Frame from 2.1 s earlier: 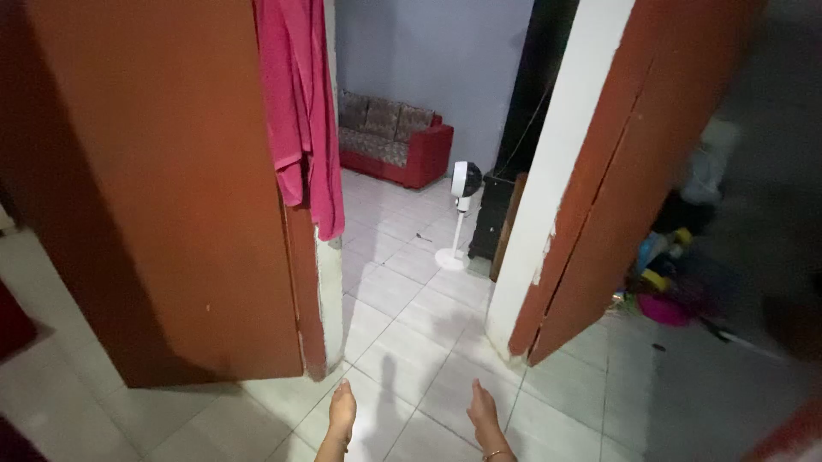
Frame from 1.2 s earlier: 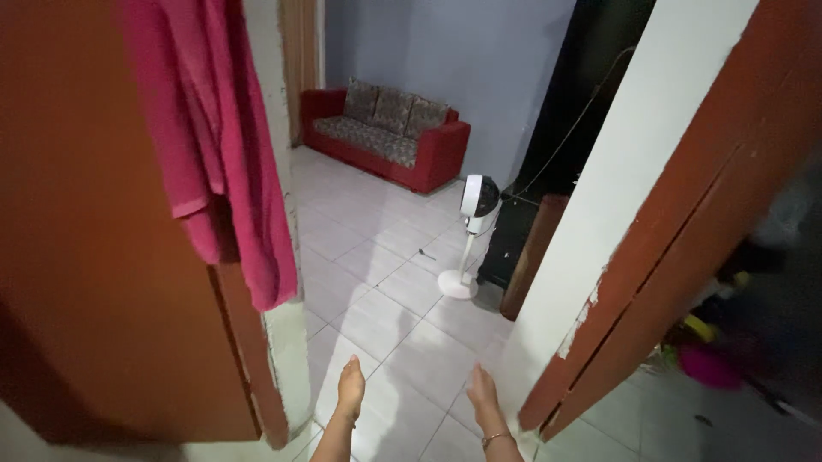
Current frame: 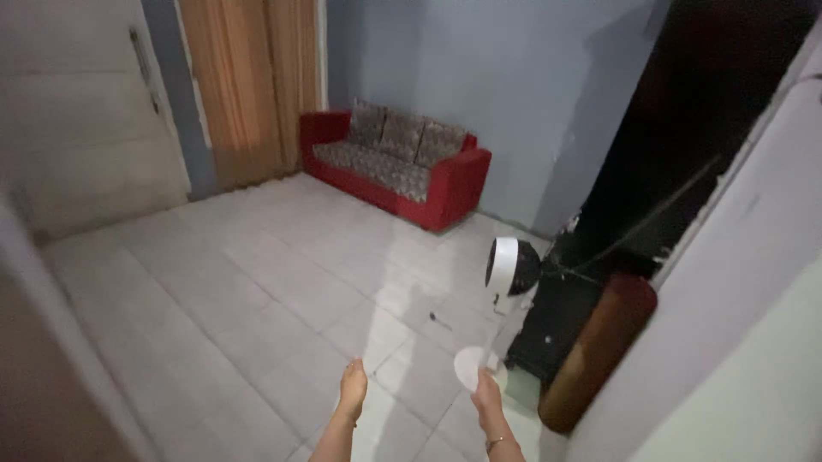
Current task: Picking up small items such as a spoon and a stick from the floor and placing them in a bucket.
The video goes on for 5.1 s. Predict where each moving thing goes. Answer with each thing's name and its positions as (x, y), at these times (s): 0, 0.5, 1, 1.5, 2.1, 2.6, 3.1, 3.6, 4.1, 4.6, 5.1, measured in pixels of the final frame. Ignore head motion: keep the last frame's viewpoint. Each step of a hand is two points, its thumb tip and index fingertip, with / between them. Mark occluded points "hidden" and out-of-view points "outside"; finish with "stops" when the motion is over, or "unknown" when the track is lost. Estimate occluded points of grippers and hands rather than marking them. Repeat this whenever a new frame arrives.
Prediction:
metal spoon: (439, 321) (439, 321) (439, 321) (439, 321) (439, 321) (439, 321) (439, 321) (439, 321) (439, 321) (432, 318) (434, 284)
left hand: (357, 357)/(355, 357) (374, 311)/(375, 317) (388, 270)/(387, 274) (402, 246)/(400, 250) (419, 226)/(417, 228) (429, 259)/(427, 261) (423, 311)/(422, 312) (425, 331)/(426, 335) (427, 339)/(428, 345) (427, 343)/(427, 346) (430, 304)/(431, 306)
right hand: (482, 368)/(478, 369) (477, 319)/(474, 320) (476, 274)/(475, 282) (473, 253)/(475, 260) (481, 232)/(483, 242) (487, 266)/(487, 276) (473, 315)/(475, 322) (467, 344)/(464, 345) (458, 366)/(457, 367) (451, 362)/(454, 362) (453, 330)/(450, 332)

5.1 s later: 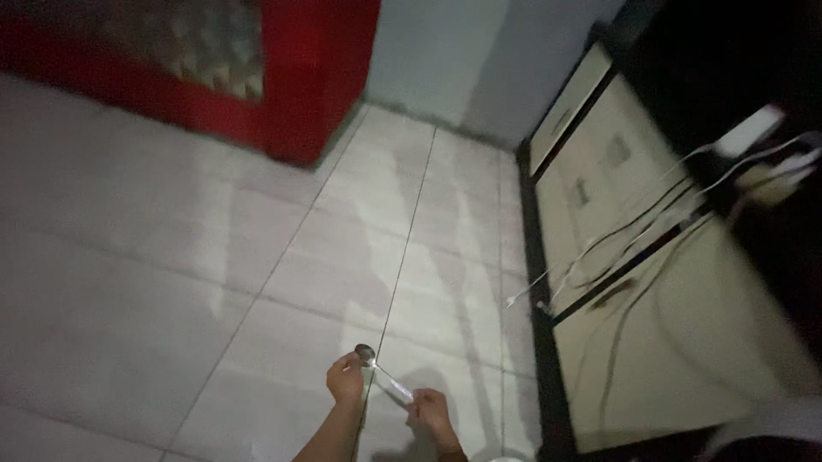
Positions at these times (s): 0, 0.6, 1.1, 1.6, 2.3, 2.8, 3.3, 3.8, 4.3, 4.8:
metal spoon: (385, 373) (682, 205) hidden hidden hidden hidden hidden hidden hidden hidden
left hand: (355, 355)/(355, 353) (529, 279)/(525, 273) outside unknown
right hand: (415, 388)/(410, 395) (559, 309)/(551, 319) outside unknown

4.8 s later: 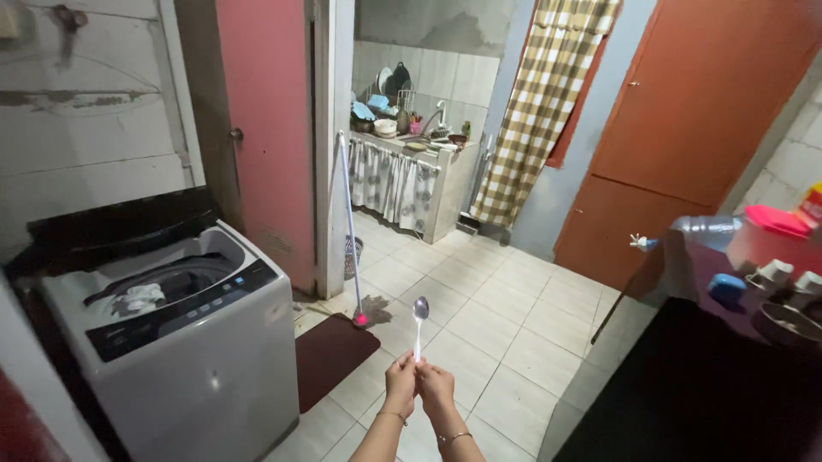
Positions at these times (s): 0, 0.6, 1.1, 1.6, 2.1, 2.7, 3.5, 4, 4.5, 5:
metal spoon: (419, 331) (416, 293) (424, 254) (426, 216) (424, 205) (433, 182) (413, 160) (405, 162) (416, 146) (436, 155)
left hand: (413, 357)/(416, 349) (411, 312)/(415, 307) (421, 270)/(423, 266) (423, 229)/(424, 226) (422, 215)/(423, 214) (431, 191)/(433, 190) (413, 171)/(413, 170) (407, 171)/(406, 171) (415, 154)/(416, 154) (435, 161)/(434, 162)
right hand: (420, 361)/(415, 366) (416, 316)/(412, 320) (424, 272)/(421, 274) (426, 231)/(423, 235) (425, 218)/(424, 220) (434, 195)/(433, 197) (417, 170)/(417, 170) (410, 170)/(409, 169) (418, 152)/(419, 153) (436, 157)/(434, 158)

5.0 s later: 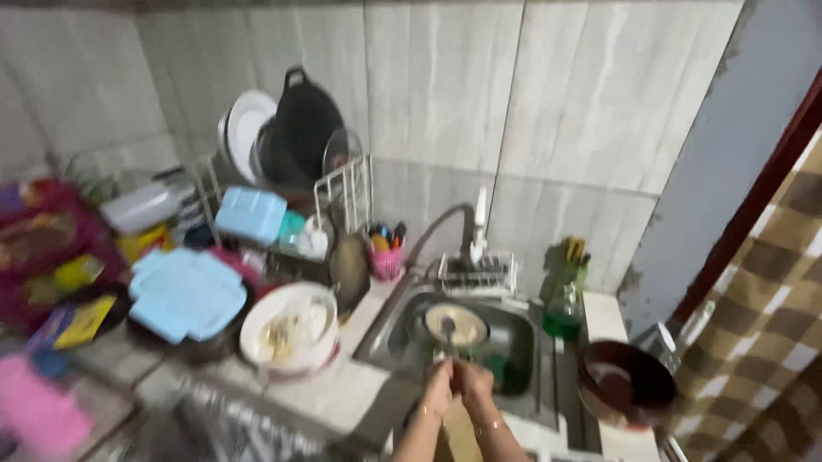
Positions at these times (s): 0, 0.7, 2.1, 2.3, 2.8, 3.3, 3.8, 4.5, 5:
metal spoon: (450, 341) (473, 363) hidden hidden hidden hidden hidden hidden hidden
left hand: (448, 355)/(450, 364) (476, 370)/(476, 376) outside outside unknown
right hand: (454, 357)/(452, 364) (475, 374)/(476, 381) unknown

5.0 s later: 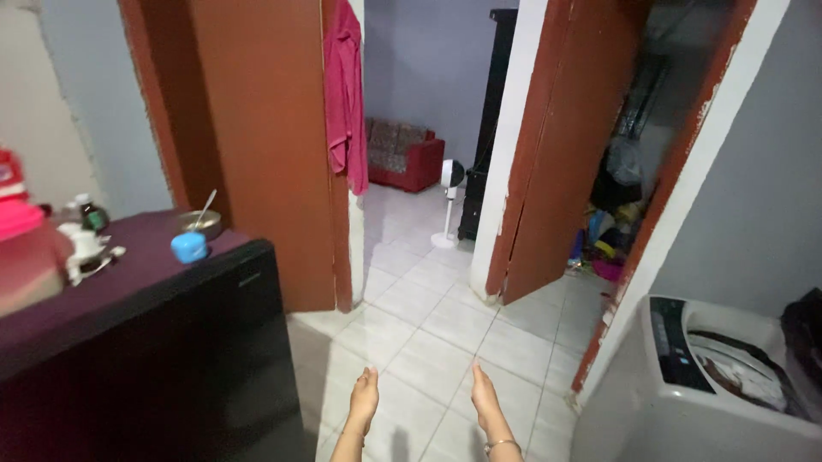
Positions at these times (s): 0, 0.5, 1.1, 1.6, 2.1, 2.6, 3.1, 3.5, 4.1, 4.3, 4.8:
left hand: (373, 366)/(366, 366) (385, 325)/(379, 326) (404, 263)/(400, 266) (407, 243)/(403, 248) (396, 228)/(393, 233) (395, 207)/(392, 212) (389, 200)/(386, 205) (386, 189)/(383, 194) (378, 178)/(375, 183) (377, 170)/(374, 174) (374, 164)/(371, 169)
right hand: (476, 361)/(476, 368) (482, 325)/(481, 337) (484, 270)/(483, 280) (475, 243)/(477, 250) (460, 228)/(457, 238) (449, 205)/(449, 214) (440, 196)/(439, 204) (434, 190)/(434, 200) (425, 177)/(426, 185) (423, 168)/(423, 175) (416, 162)/(418, 170)

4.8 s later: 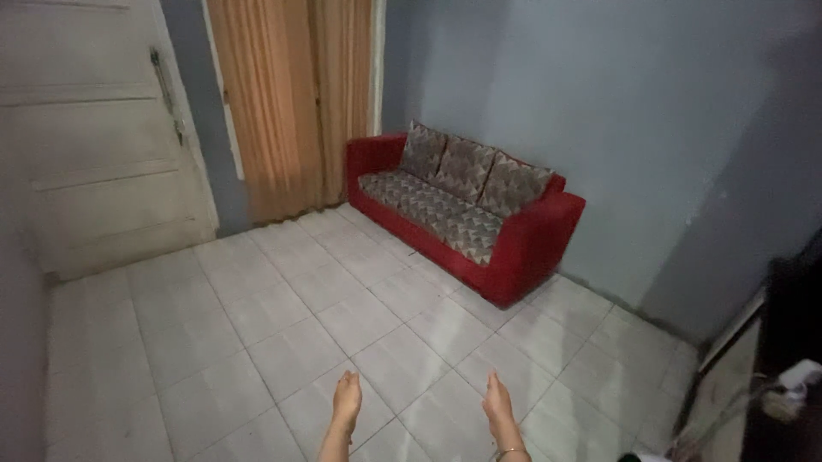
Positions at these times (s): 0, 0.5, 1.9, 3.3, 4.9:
left hand: (352, 370)/(347, 369) (356, 289)/(350, 290) (370, 213)/(364, 217) (392, 230)/(392, 226) unknown
right hand: (494, 370)/(497, 379) (474, 285)/(473, 295) (443, 209)/(446, 222) (435, 205)/(439, 217) unknown

